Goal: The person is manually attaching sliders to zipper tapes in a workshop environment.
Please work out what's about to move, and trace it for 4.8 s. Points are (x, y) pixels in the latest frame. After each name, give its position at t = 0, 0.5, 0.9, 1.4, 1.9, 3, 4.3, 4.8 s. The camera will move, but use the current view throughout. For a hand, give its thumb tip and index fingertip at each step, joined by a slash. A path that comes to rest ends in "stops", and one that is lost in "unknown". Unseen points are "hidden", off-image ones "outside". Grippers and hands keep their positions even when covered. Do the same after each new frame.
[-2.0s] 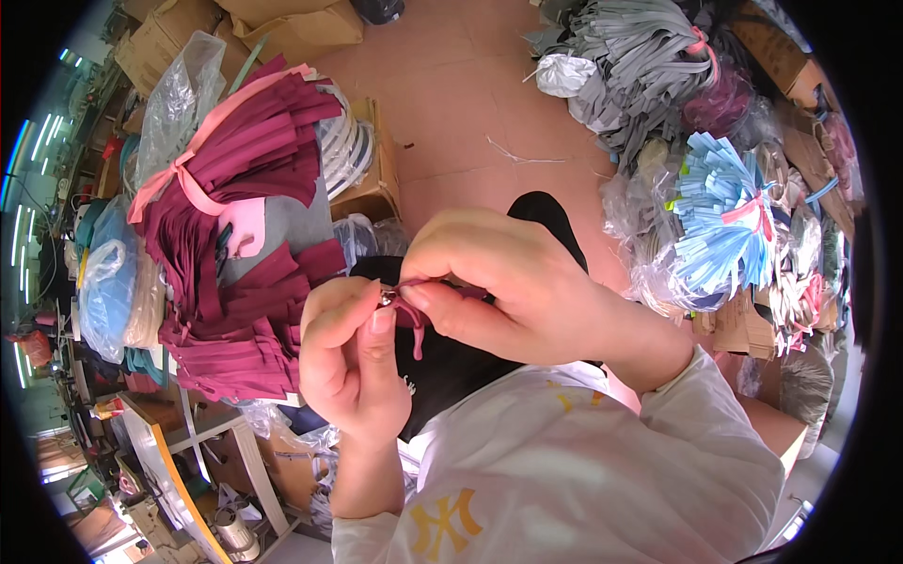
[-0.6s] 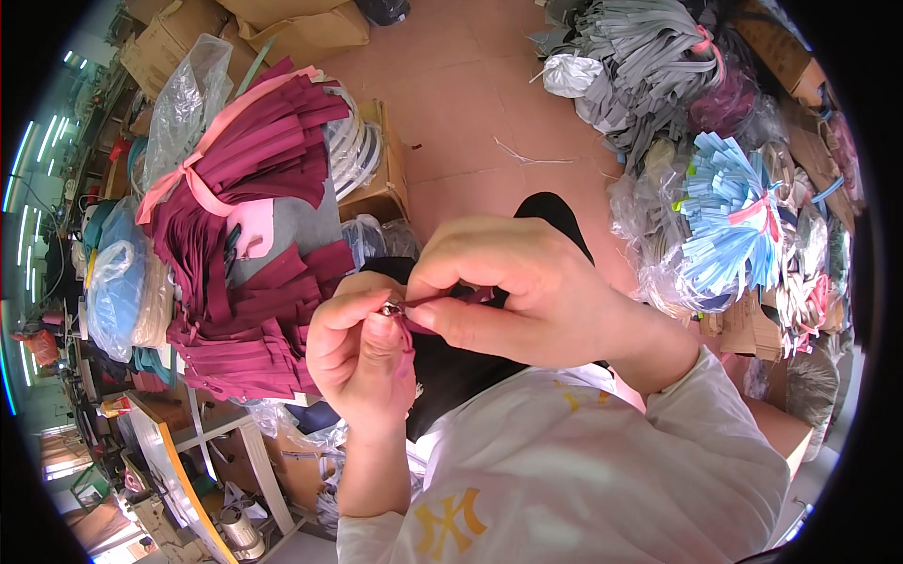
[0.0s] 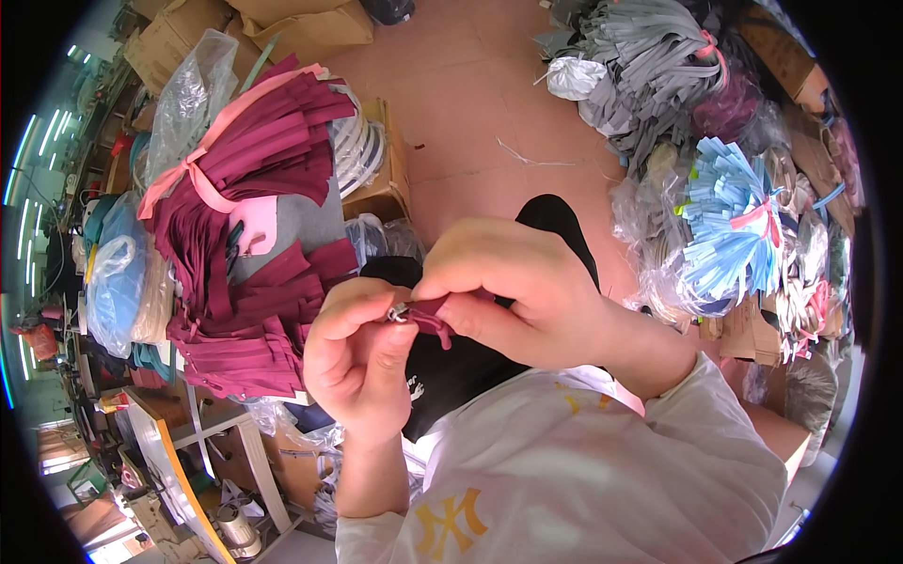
maroon zipper tape: (427, 307) (446, 324) (462, 317) (440, 307) (440, 301) (462, 328) (442, 354) (442, 359)
metal zipper slider with pink pull: (399, 312) (425, 329) (444, 329) (419, 296) (420, 293) (443, 345) (413, 362) (413, 361)
left hand: (410, 328)/(383, 305) (441, 338)/(411, 332) (452, 333)/(420, 323) (422, 319)/(397, 296) (430, 320)/(409, 283) (461, 341)/(432, 330) (431, 362)/(410, 342) (428, 364)/(410, 340)
right hand: (439, 313)/(434, 296) (454, 308)/(443, 299) (460, 305)/(449, 298) (449, 309)/(439, 296) (449, 305)/(444, 290) (457, 311)/(445, 313) (454, 346)/(441, 329) (449, 348)/(436, 328)

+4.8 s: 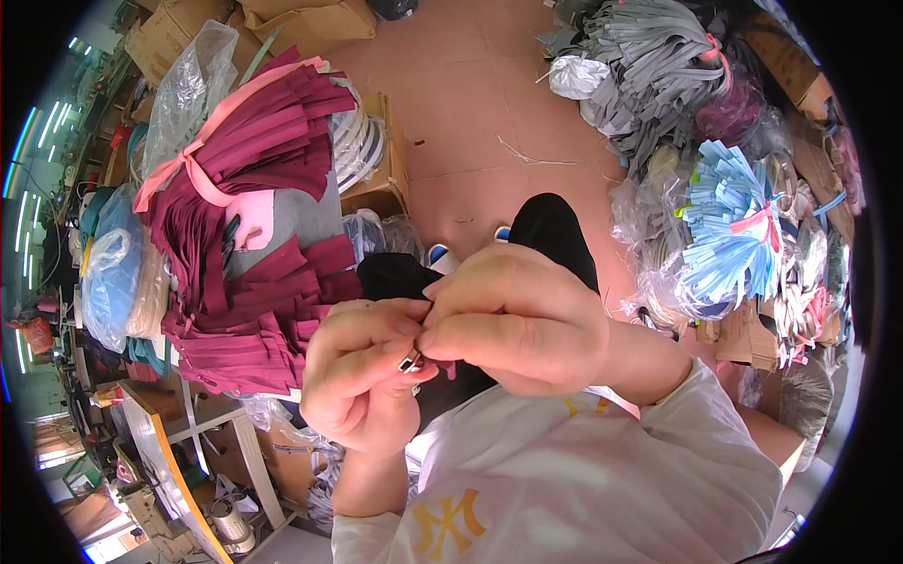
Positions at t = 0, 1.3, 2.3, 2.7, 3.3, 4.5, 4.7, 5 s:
maroon zipper tape: (440, 361) (439, 312) (430, 280) (442, 319) (420, 299) (408, 305) (403, 314) (400, 313)
metal zipper slider with pink pull: (411, 362) (472, 348) (433, 335) (407, 328) (429, 327) (403, 346) (395, 349) (394, 349)
left hand: (426, 366)/(408, 341) (443, 357)/(437, 325) (440, 341)/(419, 320) (423, 343)/(407, 321) (429, 332)/(409, 312) (420, 364)/(384, 337) (409, 379)/(376, 337) (410, 371)/(376, 337)
right hand: (448, 349)/(435, 329) (470, 336)/(459, 315) (459, 324)/(450, 315) (441, 328)/(432, 309) (460, 330)/(450, 301) (455, 321)/(433, 323) (447, 327)/(432, 318) (443, 337)/(431, 315)

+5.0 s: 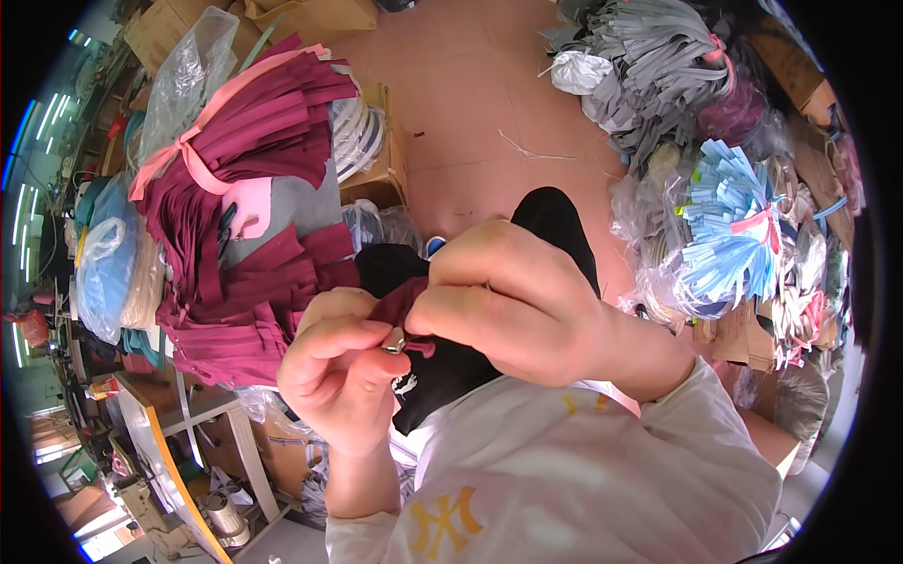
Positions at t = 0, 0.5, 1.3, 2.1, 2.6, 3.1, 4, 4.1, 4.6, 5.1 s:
maroon zipper tape: (401, 303) (413, 314) (427, 330) (414, 326) (433, 311) (431, 311) (434, 303) (433, 305) (431, 323) (404, 303)
metal zipper slider with pink pull: (394, 341) (423, 343) (396, 328) (380, 316) (397, 320) (404, 328) (436, 353) (447, 352) (436, 340) (426, 333)
left hand: (410, 364)/(376, 328) (462, 356)/(399, 329) (406, 340)/(381, 320) (365, 332)/(382, 307) (392, 335)/(382, 306) (405, 339)/(391, 312) (433, 354)/(384, 338) (442, 350)/(397, 340) (432, 350)/(398, 328) (420, 342)/(397, 334)
right hand: (445, 329)/(434, 306) (438, 319)/(436, 310) (428, 316)/(428, 305) (420, 329)/(428, 316) (439, 331)/(444, 308) (438, 333)/(442, 313) (461, 330)/(444, 316) (464, 329)/(450, 317) (458, 325)/(440, 309) (456, 343)/(441, 313)

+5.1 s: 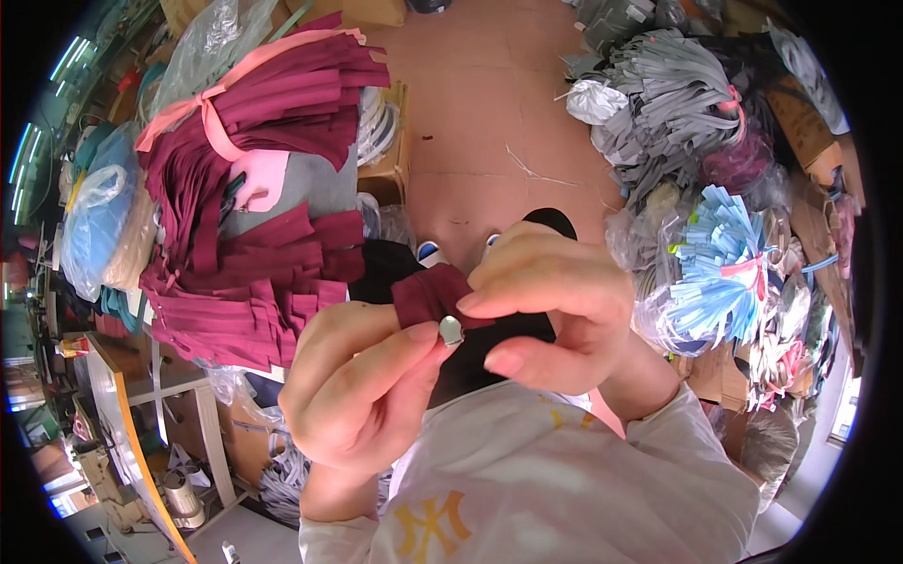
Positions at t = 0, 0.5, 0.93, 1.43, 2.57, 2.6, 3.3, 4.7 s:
metal zipper slider with pink pull: (450, 330) (445, 339) (441, 343) (435, 343) (434, 357) (433, 357) (429, 359) (443, 356)
left hand: (438, 339)/(426, 327) (441, 349)/(426, 336) (441, 349)/(428, 341) (435, 349)/(428, 342) (435, 365)/(418, 352) (435, 365)/(418, 352) (435, 365)/(415, 356) (442, 358)/(438, 352)
right hand: (480, 343)/(476, 310) (470, 344)/(472, 318) (473, 341)/(469, 319) (474, 342)/(469, 319) (474, 347)/(471, 337) (474, 348)/(471, 337) (474, 346)/(471, 336) (478, 356)/(486, 338)

